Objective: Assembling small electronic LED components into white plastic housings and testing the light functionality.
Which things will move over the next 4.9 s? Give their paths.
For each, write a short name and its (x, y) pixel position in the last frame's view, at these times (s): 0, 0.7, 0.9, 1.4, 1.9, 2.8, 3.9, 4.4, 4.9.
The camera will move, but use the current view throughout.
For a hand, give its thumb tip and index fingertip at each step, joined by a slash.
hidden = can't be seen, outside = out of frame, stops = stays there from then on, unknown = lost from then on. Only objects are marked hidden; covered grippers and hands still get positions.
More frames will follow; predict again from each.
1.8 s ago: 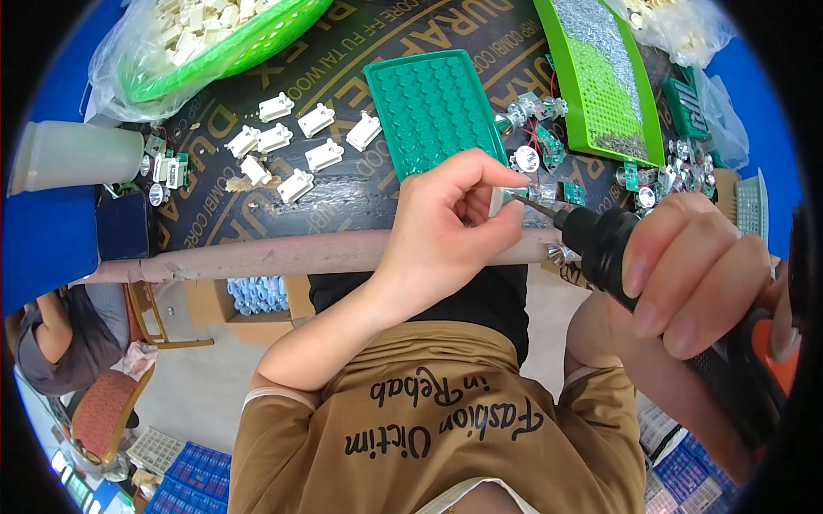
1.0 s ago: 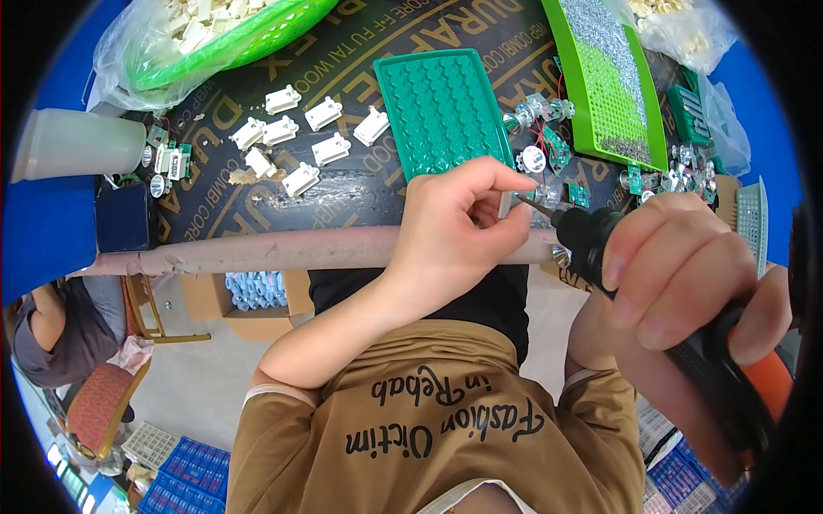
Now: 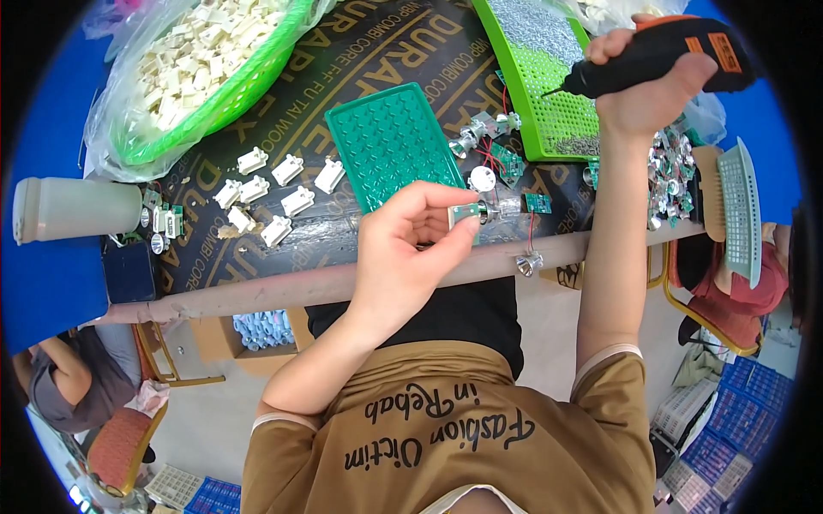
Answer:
black and orange electric screwdriver: (656, 58) (662, 78) (642, 263) (581, 323) (566, 319) (537, 324) (684, 193) (662, 128) (662, 128)
white housing assembled with LED board and reflector: (465, 215) (460, 212) (457, 211) (463, 214) (463, 215) (459, 213) (444, 231) (445, 263) (442, 265)
left hand: (469, 227)/(467, 202) (470, 222)/(468, 198) (465, 219)/(462, 197) (467, 223)/(465, 201) (467, 225)/(464, 202) (467, 220)/(462, 198) (451, 247)/(448, 194) (444, 278)/(432, 224) (432, 279)/(438, 236)
right hand: (714, 78)/(627, 16) (753, 136)/(668, 40) (748, 400)/(760, 254) (656, 479)/(700, 367) (655, 479)/(694, 362) (655, 426)/(690, 373) (749, 245)/(747, 181) (458, 285)/(470, 238) (459, 286)/(473, 243)

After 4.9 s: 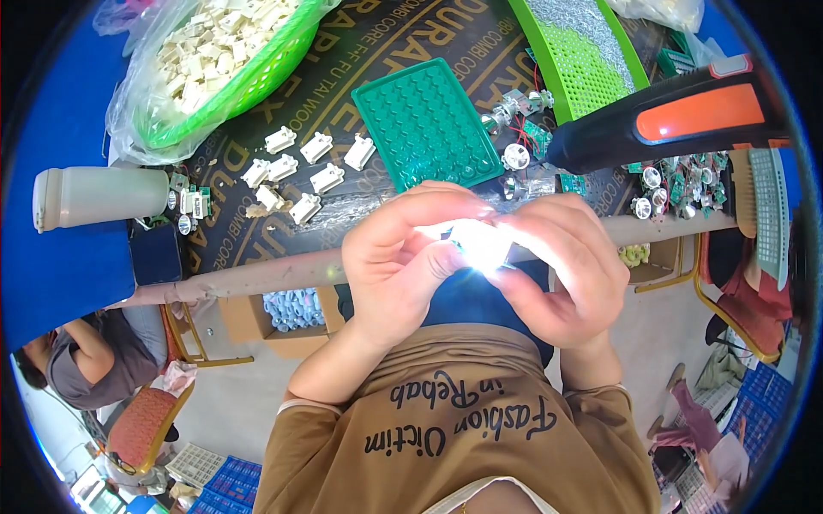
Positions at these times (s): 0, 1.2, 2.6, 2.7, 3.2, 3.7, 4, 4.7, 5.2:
white housing assembled with LED board and reflector: (478, 242) (467, 251) (436, 227) (436, 225) (427, 221) (432, 223) (424, 233) (206, 243) (163, 178)
left hand: (467, 256)/(475, 211) (466, 262)/(467, 221) (460, 238)/(464, 193) (455, 239)/(458, 195) (455, 236)/(455, 201) (455, 237)/(456, 192) (454, 246)/(455, 199) (251, 230)/(230, 199) (171, 180)/(149, 159)
right hand: (495, 266)/(511, 219) (484, 271)/(494, 226) (474, 161)/(471, 94) (486, 164)/(486, 113) (469, 162)/(458, 106) (473, 170)/(460, 105) (472, 164)/(458, 105) (423, 207)/(404, 165) (477, 260)/(462, 238)

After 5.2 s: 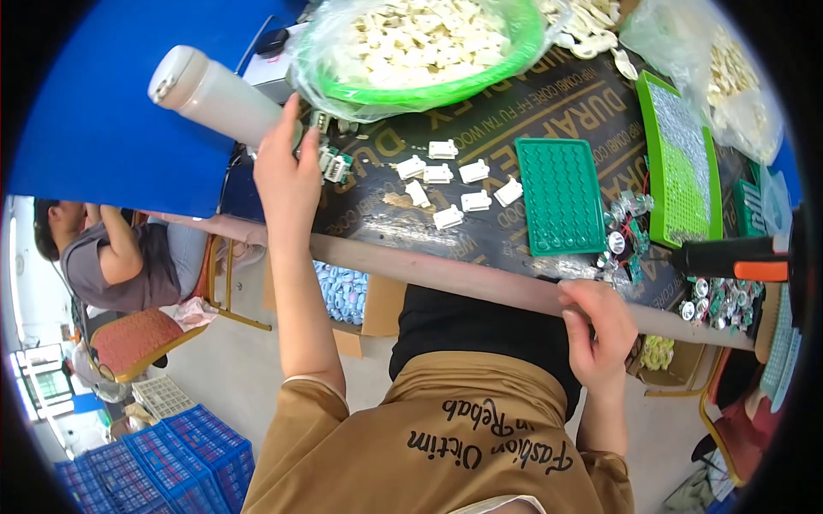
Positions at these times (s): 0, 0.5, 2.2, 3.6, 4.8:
white housing assembled with LED board and reflector: (312, 125) (360, 129) stops
white plastic housing: (447, 217) (446, 213) (570, 257) (583, 272) (586, 264)
green circuit board with wired LED reflector: hidden (638, 267) (646, 278) (589, 284) (593, 270)
left hand: (310, 131)/(295, 100) (429, 220)/(439, 197) (564, 271)/(574, 239) (569, 286)/(590, 246) (561, 280)/(583, 245)
right hand: (566, 308)/(567, 287) (610, 300)/(616, 284) (642, 279)/(654, 266) (584, 303)/(592, 290) (593, 279)/(610, 263)

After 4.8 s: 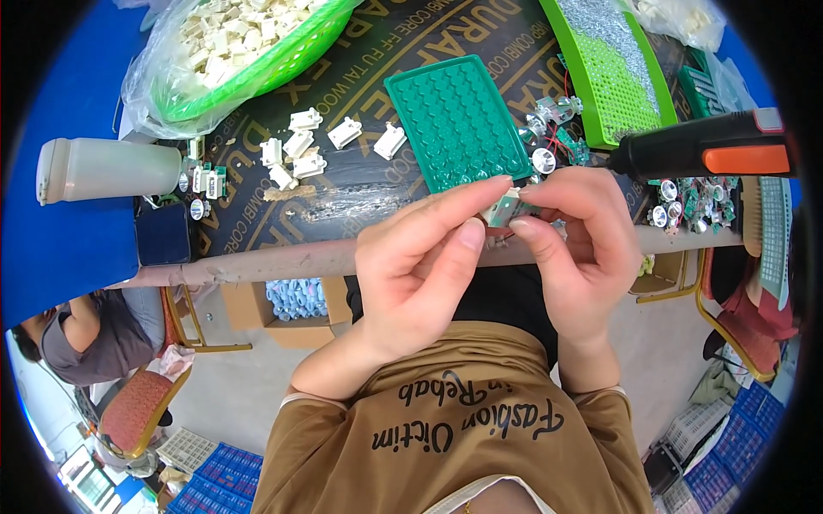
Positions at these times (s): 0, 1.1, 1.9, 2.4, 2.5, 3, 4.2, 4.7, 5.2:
black and orange electric screwdriver: (707, 148) (707, 148) (707, 148) (707, 148) (707, 148) (707, 148) (737, 66) (712, 43) (710, 47)
white plastic housing: (499, 206) (484, 239) (480, 240) (481, 238) (477, 237) (470, 191) (505, 201) (495, 177) (493, 178)
green circuit board with wired LED reflector: (507, 212) (495, 253) (493, 254) (492, 253) (488, 252) (475, 203) (513, 209) (504, 183) (504, 184)
dark green button-cell tray: (455, 123) (455, 123) (455, 123) (455, 123) (455, 123) (455, 123) (455, 123) (438, 85) (441, 87)
left hand: (474, 232)/(488, 182) (487, 270)/(431, 200) (483, 270)/(422, 197) (480, 264)/(424, 199) (480, 263)/(423, 199) (479, 217)/(443, 160) (516, 214)/(502, 160) (508, 185)/(492, 138) (505, 184)/(488, 134)

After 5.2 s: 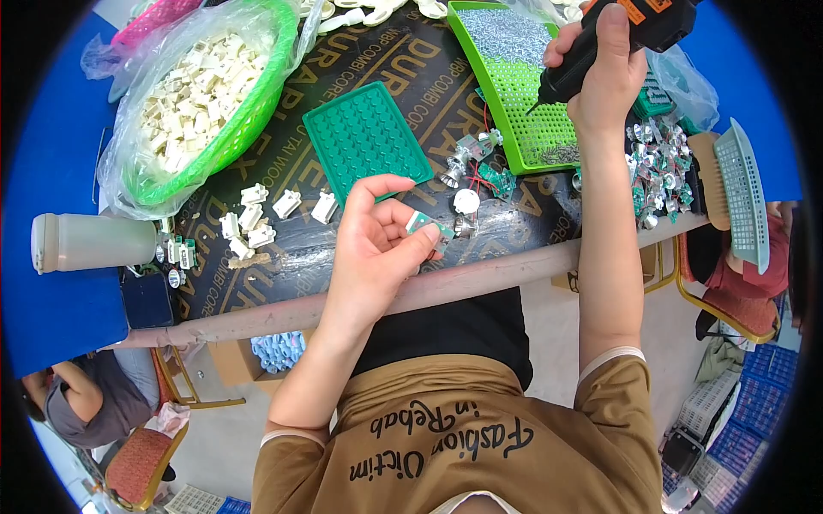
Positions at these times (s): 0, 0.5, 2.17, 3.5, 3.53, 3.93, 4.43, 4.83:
black and orange electric screwdriver: (615, 39) (646, 63) (518, 321) (543, 324) (549, 326) (558, 319) (539, 315) (525, 320)
left hand: (433, 229)/(413, 185) (442, 228)/(415, 181) (444, 236)/(453, 216) (444, 233)/(439, 199) (444, 231)/(436, 192) (439, 229)/(413, 186) (440, 232)/(411, 194) (439, 235)/(401, 199)
right hand: (625, 7)/(588, 20) (699, 57)/(625, 31) outside/(679, 303) outside/(678, 349) outside/(681, 337) outside/(692, 359) outside/(670, 356) (629, 513)/(666, 342)

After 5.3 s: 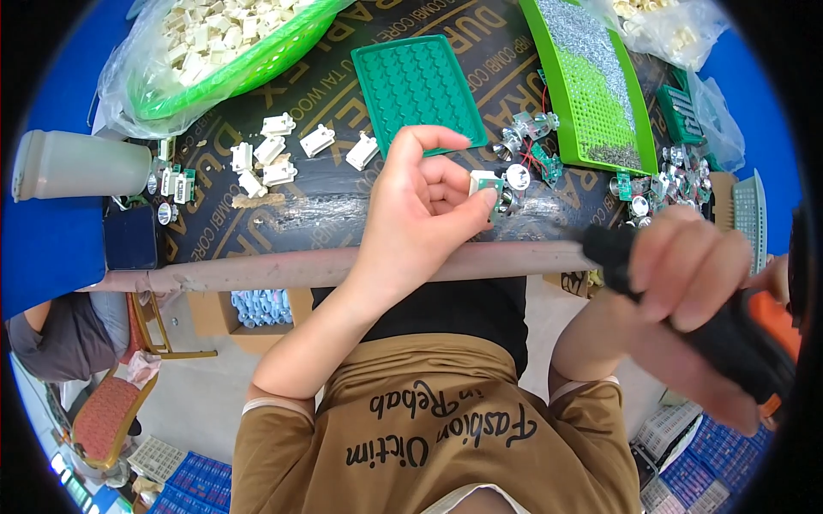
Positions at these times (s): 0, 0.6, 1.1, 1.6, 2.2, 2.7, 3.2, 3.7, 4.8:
black and orange electric screwdriver: (701, 308) (714, 119) (705, 106) (702, 107) (670, 299) (654, 303) (649, 302) (643, 303) (717, 207)
white plastic housing: (484, 184) (482, 183) (483, 191) (477, 194) (488, 198) (488, 199) (486, 200) (477, 202) (228, 136)
green circuit board with wired LED reflector: (490, 190) (485, 185) (486, 192) (481, 195) (496, 197) (497, 196) (495, 196) (485, 199) (233, 142)
left hand: (492, 197)/(462, 148) (492, 194)/(497, 171) (491, 200)/(500, 179) (489, 202)/(496, 181) (499, 206)/(505, 180) (491, 211)/(504, 181) (493, 210)/(505, 181) (489, 208)/(496, 186) (234, 154)/(224, 120)
right hand: (695, 480)/(787, 292) (758, 162)/(697, 77) (748, 143)/(689, 68) (747, 150)/(688, 69) (666, 495)/(756, 298) (652, 511)/(765, 309) (644, 511)/(758, 323) (642, 477)/(706, 318) (743, 232)/(743, 187)

